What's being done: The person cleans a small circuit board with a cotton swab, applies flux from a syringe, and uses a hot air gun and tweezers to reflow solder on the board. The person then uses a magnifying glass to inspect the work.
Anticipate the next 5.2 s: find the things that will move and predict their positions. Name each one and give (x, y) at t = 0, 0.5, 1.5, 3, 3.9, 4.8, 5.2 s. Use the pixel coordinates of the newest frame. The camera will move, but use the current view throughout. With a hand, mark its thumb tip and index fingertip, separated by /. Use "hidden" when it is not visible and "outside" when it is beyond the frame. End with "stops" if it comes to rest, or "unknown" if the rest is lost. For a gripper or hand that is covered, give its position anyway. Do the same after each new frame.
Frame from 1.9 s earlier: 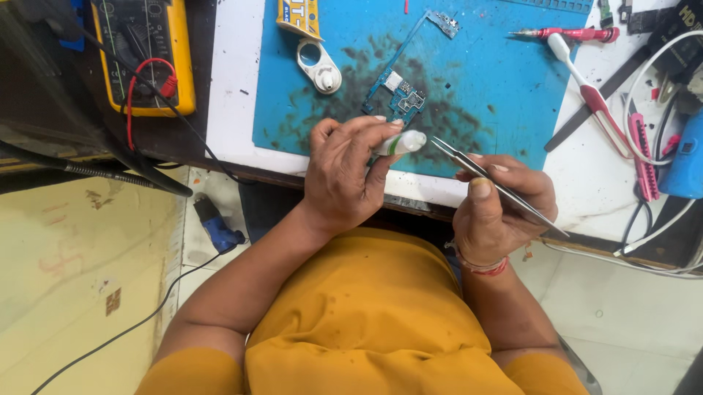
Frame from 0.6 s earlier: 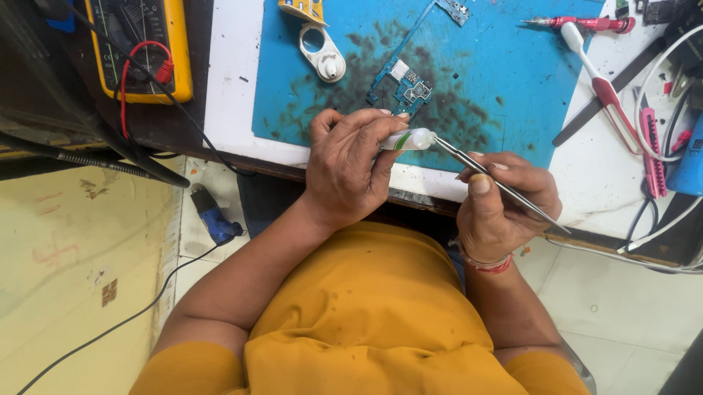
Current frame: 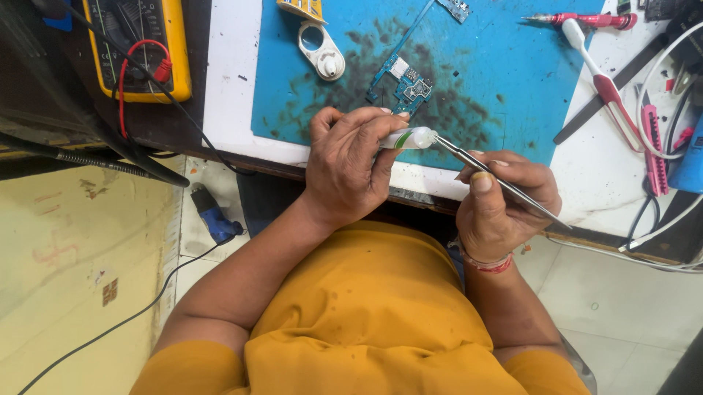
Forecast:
white flux syringe with green label: (408, 138) (407, 139) (368, 2) (366, 9) stops
metal tweezers: (502, 182) (502, 184) (501, 146) (474, 139) stops
left hand: (403, 141)/(401, 124) (404, 142)/(403, 121) (370, 22)/outside (402, 126)/(379, 77) unknown
right hand: (483, 176)/(500, 168) (484, 176)/(501, 169) (479, 141)/(490, 127) (455, 131)/(464, 116) stops

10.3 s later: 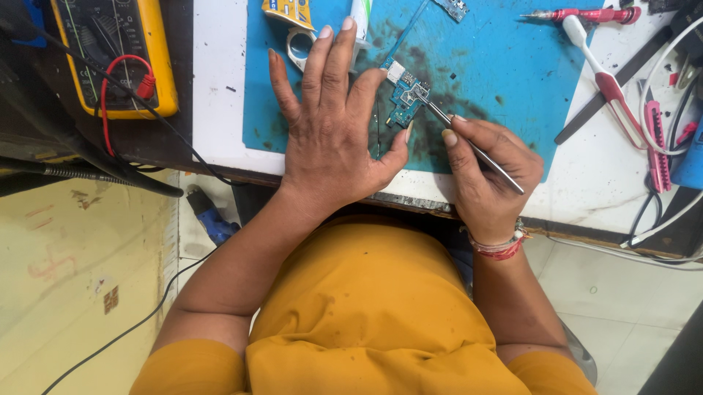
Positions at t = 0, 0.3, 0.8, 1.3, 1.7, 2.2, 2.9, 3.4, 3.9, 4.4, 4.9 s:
metal tweezers: (470, 144) (471, 146) (472, 142) (482, 139) (487, 137) (457, 126) (481, 135) (490, 139) (473, 153) stops
small white magnifying glass: (301, 50) (301, 50) (309, 60) (302, 59) (290, 61) (404, 105) stops
left hand: (398, 133)/(374, 83) (397, 132)/(374, 80) (328, 101)/(295, 57) (320, 86)/(275, 52) (303, 86)/(270, 59) (401, 129)/(392, 85) (409, 128)/(394, 88) stops
right hand: (450, 135)/(459, 118) (450, 135)/(459, 120) (455, 134)/(465, 119) (466, 131)/(478, 114) (475, 132)/(483, 109) (443, 144)/(449, 105) (477, 140)/(476, 112) (470, 132)/(473, 112) (451, 133)/(459, 126) (447, 131)/(455, 124) (445, 131)/(455, 124)

